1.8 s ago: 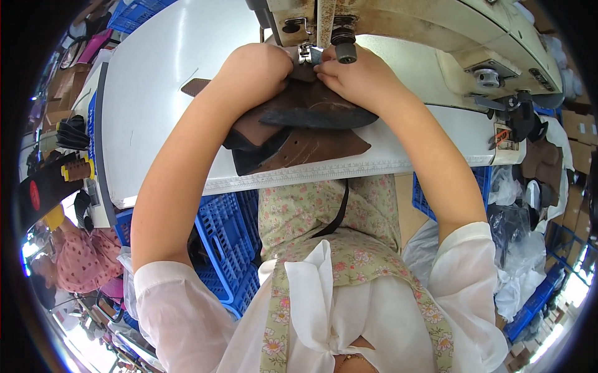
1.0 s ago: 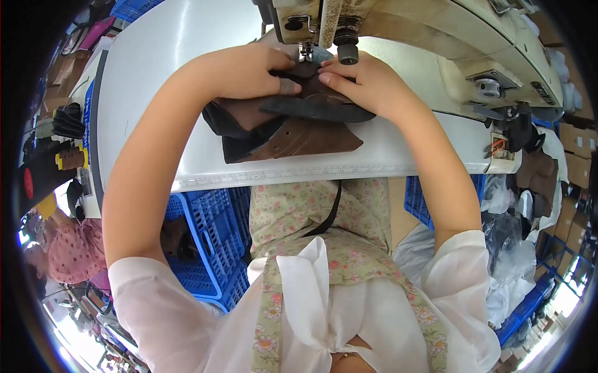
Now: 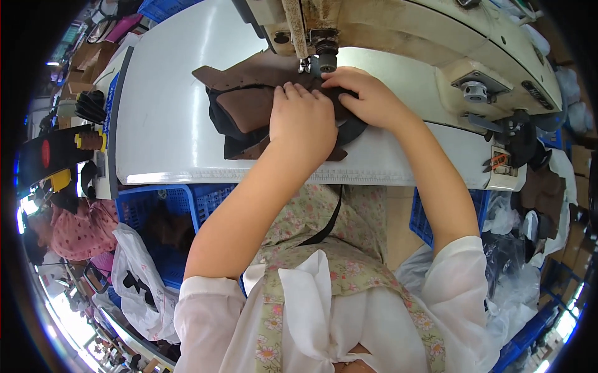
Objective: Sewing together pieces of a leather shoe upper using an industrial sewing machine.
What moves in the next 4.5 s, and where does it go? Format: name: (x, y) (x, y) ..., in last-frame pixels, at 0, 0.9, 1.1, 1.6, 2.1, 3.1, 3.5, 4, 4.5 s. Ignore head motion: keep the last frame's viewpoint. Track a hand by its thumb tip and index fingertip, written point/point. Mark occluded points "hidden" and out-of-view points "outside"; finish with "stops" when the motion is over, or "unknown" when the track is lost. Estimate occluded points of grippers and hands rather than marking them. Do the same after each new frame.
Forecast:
brown leather shoe upper with black trim: (271, 106) (267, 98) (265, 95) (259, 84) (258, 83) (260, 86) (259, 84) (254, 83) (254, 77)
left hand: (324, 110)/(311, 95) (307, 115)/(302, 98) (302, 114)/(299, 96) (289, 107)/(298, 88) (286, 104)/(308, 94) (291, 103)/(316, 87) (287, 100)/(309, 92) (290, 100)/(308, 94) (292, 98)/(303, 91)
right hand: (347, 97)/(326, 84) (332, 96)/(320, 86) (330, 96)/(318, 86) (320, 97)/(316, 87) (337, 121)/(323, 97) (336, 105)/(324, 91) (330, 107)/(323, 95) (329, 113)/(323, 101) (326, 112)/(320, 98)

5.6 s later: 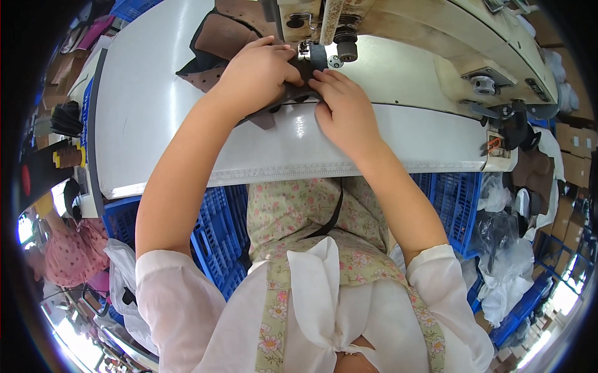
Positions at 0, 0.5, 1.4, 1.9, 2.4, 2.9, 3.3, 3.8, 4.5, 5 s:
brown leather shoe upper with black trim: (249, 56) (248, 54) (246, 50) (247, 48) (252, 44) (250, 46) (249, 45) (248, 43) stops
left hand: (278, 82)/(297, 78) (274, 81)/(291, 82) (274, 74)/(291, 75) (271, 71)/(291, 74) (272, 64)/(290, 66) (268, 66)/(290, 71) (268, 67)/(291, 72) (267, 69)/(289, 72) (267, 68)/(291, 65) (268, 65)/(289, 65)
right hand: (322, 102)/(314, 82) (322, 102)/(315, 84) (315, 101)/(311, 81) (316, 100)/(311, 87) (313, 93)/(309, 79) (304, 107)/(301, 93) (305, 109)/(304, 96) (305, 106)/(306, 95) (305, 100)/(308, 91) (305, 97)/(309, 87)

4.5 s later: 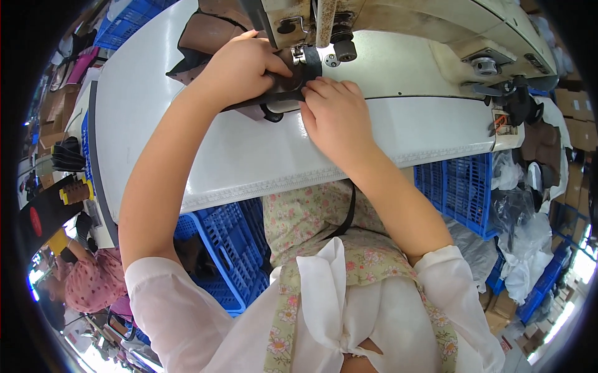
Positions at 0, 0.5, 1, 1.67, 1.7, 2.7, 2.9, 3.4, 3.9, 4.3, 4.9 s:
brown leather shoe upper with black trim: (235, 54) (234, 55) (233, 56) (235, 56) (236, 56) (234, 57) (234, 57) (232, 55) (230, 59) (229, 60) (227, 66)
right hand: (305, 104)/(307, 94) (305, 101)/(307, 90) (304, 98)/(307, 87) (304, 102)/(302, 87) (304, 102)/(303, 87) (306, 107)/(304, 88) (305, 105)/(303, 87) (306, 96)/(304, 77) (309, 100)/(304, 81) (305, 100)/(306, 78) (297, 107)/(298, 86)

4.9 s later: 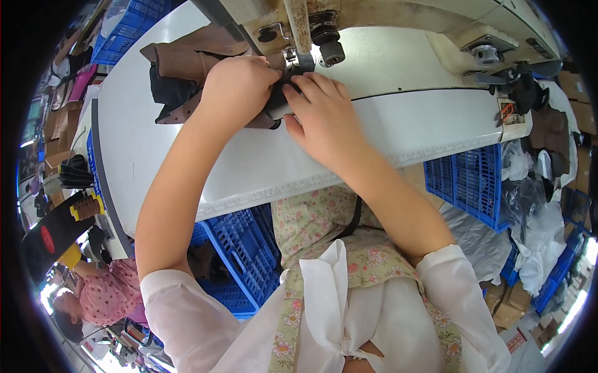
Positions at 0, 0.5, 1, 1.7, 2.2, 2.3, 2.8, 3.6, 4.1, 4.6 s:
brown leather shoe upper with black trim: (219, 76) (215, 76) (212, 77) (215, 76) (211, 77) (210, 76) (212, 81) (214, 83) (220, 89) (221, 93)
left hand: (256, 85)/(273, 74) (258, 80)/(273, 71) (265, 87)/(270, 72) (249, 128)/(243, 87) (229, 117)/(248, 90) (231, 118)/(249, 93) (239, 123)/(250, 104) (242, 123)/(262, 101) (258, 127)/(275, 105) (266, 129)/(282, 102)
right hand: (293, 112)/(292, 90) (288, 107)/(289, 87) (282, 102)/(287, 91) (289, 97)/(291, 79) (288, 106)/(288, 84) (290, 107)/(288, 86) (299, 98)/(295, 80) (299, 99)/(294, 83) (303, 100)/(293, 85) (307, 88)/(297, 78)

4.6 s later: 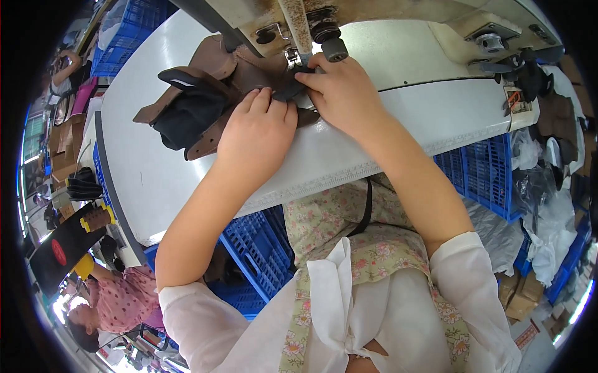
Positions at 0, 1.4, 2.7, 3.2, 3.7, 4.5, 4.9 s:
brown leather shoe upper with black trim: (224, 97) (212, 102) (225, 122) (232, 123) (235, 124) (243, 124) (244, 125)
left hand: (272, 131)/(286, 102) (249, 130)/(263, 105) (270, 164)/(271, 137) (284, 162)/(284, 136) (291, 156)/(287, 131) (311, 146)/(304, 121) (311, 144)/(304, 118)
right hand: (311, 86)/(300, 77) (307, 91)/(297, 81) (309, 104)/(302, 83) (313, 105)/(299, 87) (323, 105)/(306, 92) (330, 96)/(310, 82) (327, 98)/(304, 83)

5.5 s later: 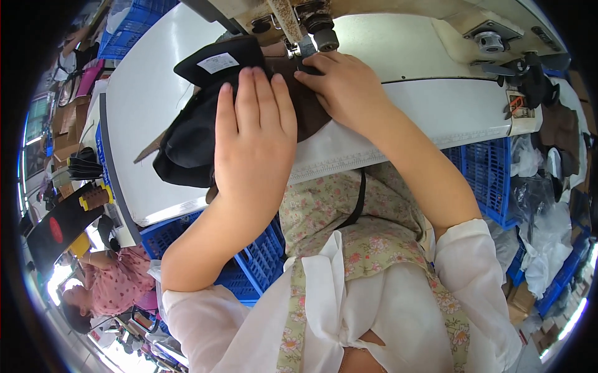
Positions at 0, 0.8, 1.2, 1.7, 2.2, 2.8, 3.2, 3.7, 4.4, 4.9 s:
brown leather shoe upper with black trim: (245, 110) (246, 110) (244, 107) (246, 105) (252, 103) (248, 100) (247, 97) (246, 96) (243, 92) (241, 88)
left hand: (275, 124)/(275, 82) (267, 145)/(271, 84) (266, 141)/(271, 81) (270, 134)/(269, 93) (266, 146)/(275, 98) (260, 137)/(277, 88) (262, 130)/(279, 83) (272, 129)/(276, 85) (273, 116)/(277, 76) (264, 119)/(275, 72)
right hand: (317, 87)/(301, 75) (319, 88)/(305, 75) (321, 85)/(307, 74) (321, 86)/(307, 74) (320, 86)/(307, 75) (323, 81)/(307, 72) (325, 77)/(306, 67) (312, 80)/(300, 74) (320, 71)/(300, 65) (319, 70)/(299, 64)

